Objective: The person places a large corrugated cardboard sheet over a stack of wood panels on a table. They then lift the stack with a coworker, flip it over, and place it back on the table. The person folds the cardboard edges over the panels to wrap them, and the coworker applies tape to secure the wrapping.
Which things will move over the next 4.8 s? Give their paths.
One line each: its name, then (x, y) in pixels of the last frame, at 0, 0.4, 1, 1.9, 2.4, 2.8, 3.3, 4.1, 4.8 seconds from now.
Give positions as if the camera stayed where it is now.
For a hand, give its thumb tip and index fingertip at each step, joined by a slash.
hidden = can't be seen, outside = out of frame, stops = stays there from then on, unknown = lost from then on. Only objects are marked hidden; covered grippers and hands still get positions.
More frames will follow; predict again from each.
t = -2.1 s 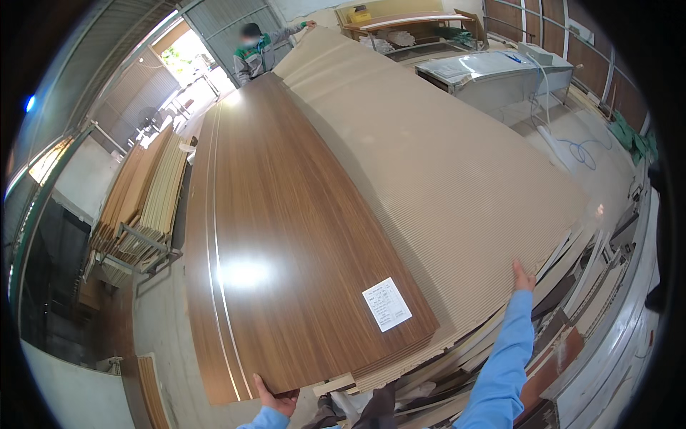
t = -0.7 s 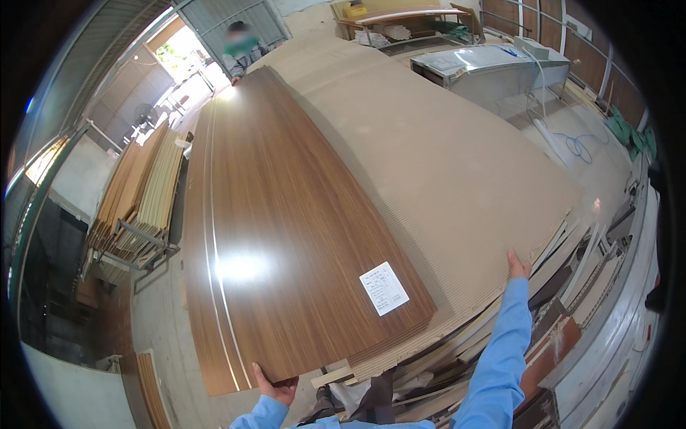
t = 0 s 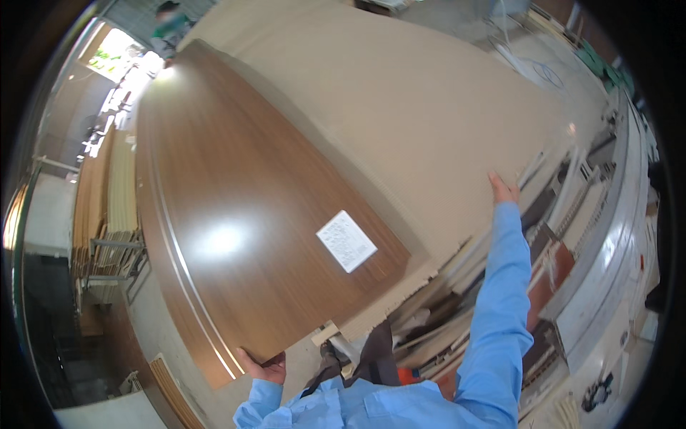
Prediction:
brown wood door panel with silver stripes: (238, 191) (243, 195) (242, 195) (239, 195) (229, 185) (225, 180) stops
large corrugated cardboard sheet: (397, 107) (391, 120) (389, 115) (390, 108) (384, 91) (382, 79) (378, 84) (382, 93) (373, 78)
left hand: (237, 350)/(259, 342) (234, 352)/(254, 344) (329, 331)/(342, 328) (258, 336)/(280, 328) (260, 334)/(282, 328) (259, 333)/(285, 327) (264, 334)/(289, 327) stops
right hand: (489, 173)/(498, 175) (490, 174)/(493, 178) (493, 174)/(496, 176) (436, 249)/(435, 245) stops

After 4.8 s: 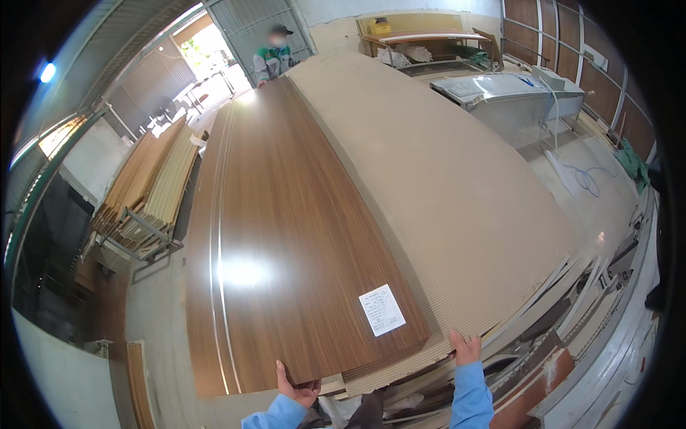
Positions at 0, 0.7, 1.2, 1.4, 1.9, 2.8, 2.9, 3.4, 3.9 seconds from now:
brown wood door panel with silver stripes: (281, 220) (288, 244) (289, 243) (292, 238) (282, 217) stops
large corrugated cardboard sheet: (434, 172) (461, 249) (462, 248) (460, 236) (454, 190) (419, 159) (245, 129) stops
left hand: (276, 363)/(299, 365) (272, 361)/(294, 365) (270, 361)/(292, 366) (274, 362)/(295, 367) (357, 386)/(361, 379) (382, 396)/(389, 399) (367, 409)/(370, 408) (241, 403)/(244, 404) outside
right hand: (451, 334)/(452, 331) (471, 369)/(471, 367) (476, 371)/(476, 370) (476, 373)/(477, 371) (480, 367)/(484, 361) (502, 361)/(500, 362) (517, 361)/(517, 363) (242, 319)/(246, 313) (179, 320)/(184, 316)

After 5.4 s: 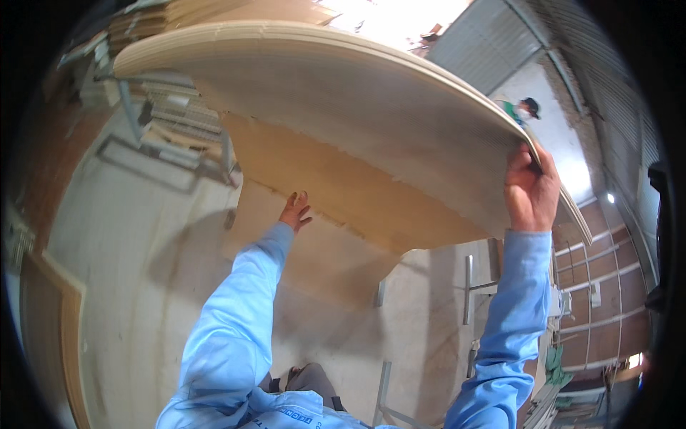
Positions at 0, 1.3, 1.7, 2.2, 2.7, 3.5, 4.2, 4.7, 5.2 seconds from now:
large corrugated cardboard sheet: (343, 156) (468, 79) (466, 81) (457, 79) (405, 152) (455, 360) outside (465, 425) (503, 417)
left hand: (301, 192)/(296, 193) outside outside (427, 20)/(425, 22) (293, 136)/(296, 138) (305, 425)/(311, 412) outside outside outside
right hand: (538, 146)/(536, 144) (584, 77)/(579, 71) (582, 74)/(575, 67) (579, 81)/(571, 74) (469, 221)/(481, 218) outside/(430, 418) outside outside outside

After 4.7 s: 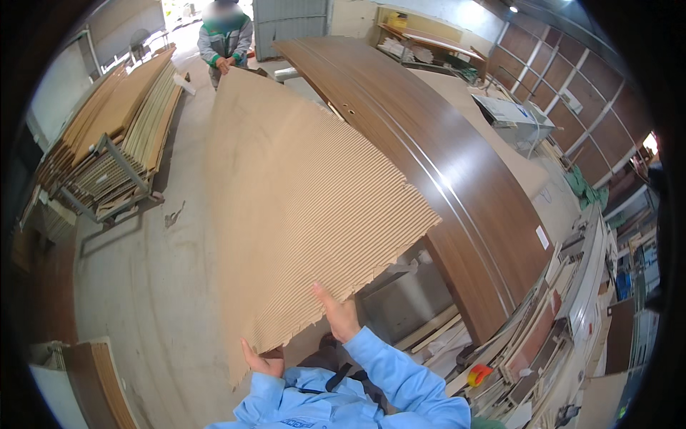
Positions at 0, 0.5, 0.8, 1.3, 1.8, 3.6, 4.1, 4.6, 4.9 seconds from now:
brown wood door panel with silver stripes: (429, 150) (429, 150) (429, 150) (429, 150) (429, 150) (464, 180) (463, 183) stops
large corrugated cardboard sheet: (295, 198) (347, 157) (379, 195) (398, 205) (352, 209) (270, 253) (291, 262) (309, 267) (335, 265)
left hand: (241, 338)/(256, 326) (272, 353)/(279, 340) (294, 371)/(298, 362) (319, 352)/(321, 343) (272, 372)/(266, 359) outside/(186, 422) outside/(229, 428) outside/(291, 416) (340, 405)/(339, 395)
right hand: (314, 287)/(315, 278) (368, 277)/(363, 264) (424, 303)/(415, 289) (448, 299)/(442, 286) (508, 320)/(496, 318) (484, 307)/(469, 308) (492, 304)/(476, 306) stops

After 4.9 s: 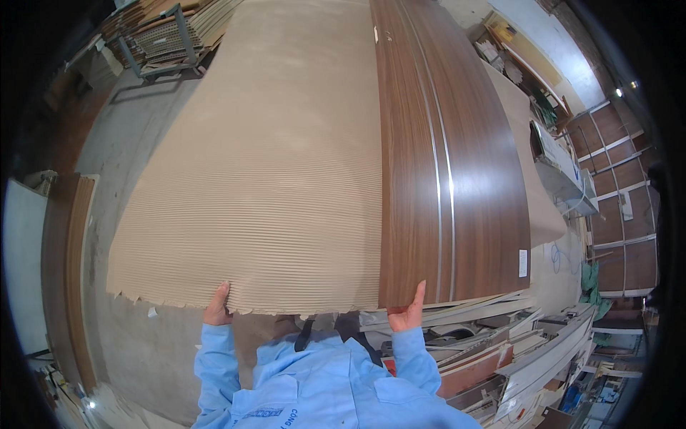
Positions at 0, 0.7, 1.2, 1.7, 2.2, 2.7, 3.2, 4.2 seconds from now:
brown wood door panel with silver stripes: (450, 142) (430, 140) (460, 137) (463, 140) (454, 118) (466, 134) (537, 211) (401, 133)
large corrugated cardboard sheet: (527, 156) (527, 156) (527, 156) (527, 156) (527, 156) (527, 156) (527, 156) (510, 220)
large corrugated cardboard sheet: (289, 150) (278, 157) (290, 132) (292, 122) (280, 116) (308, 139) (355, 146) (336, 154)
left hand: (219, 284)/(227, 276) (210, 281)/(213, 270) (209, 278)/(219, 269) (209, 278)/(217, 269) (217, 288)/(220, 276) (324, 310)/(330, 302) (366, 296)/(371, 294) (327, 271)/(320, 274)
right hand: (425, 283)/(410, 276) (426, 285)/(413, 278) (422, 285)/(407, 280) (421, 285)/(407, 281) (418, 281)/(404, 279) (424, 282)/(408, 277) (408, 292)/(390, 290) (473, 267)/(466, 262)

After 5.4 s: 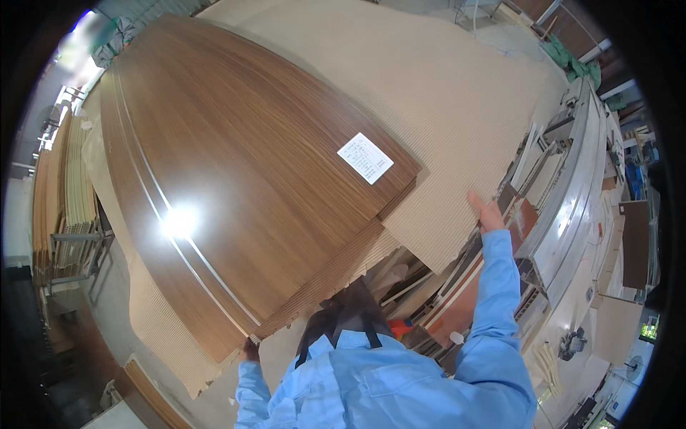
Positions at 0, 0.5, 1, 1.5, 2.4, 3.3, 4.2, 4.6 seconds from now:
brown wood door panel with silver stripes: (230, 161) (233, 155) (222, 154) (187, 144) (168, 176) (151, 187) (151, 196) (159, 201)
large corrugated cardboard sheet: (423, 91) (427, 78) (414, 69) (358, 43) (268, 27) stops
large corrugated cardboard sheet: (145, 290) (145, 290) (145, 290) (145, 290) (142, 287) (135, 296) (146, 305) (155, 305)
left hand: (243, 337)/(245, 333) (252, 321)/(250, 320) (243, 333)/(245, 328) (253, 340)/(251, 333) (223, 362)/(226, 348) (242, 356)/(252, 348) stops
right hand: (470, 194)/(470, 189) (475, 164)/(476, 167) (478, 184)/(472, 179) (459, 178)/(450, 178) (291, 272)/(286, 276) (271, 266)/(281, 262) (256, 260)/(267, 257) (261, 257)/(272, 253)

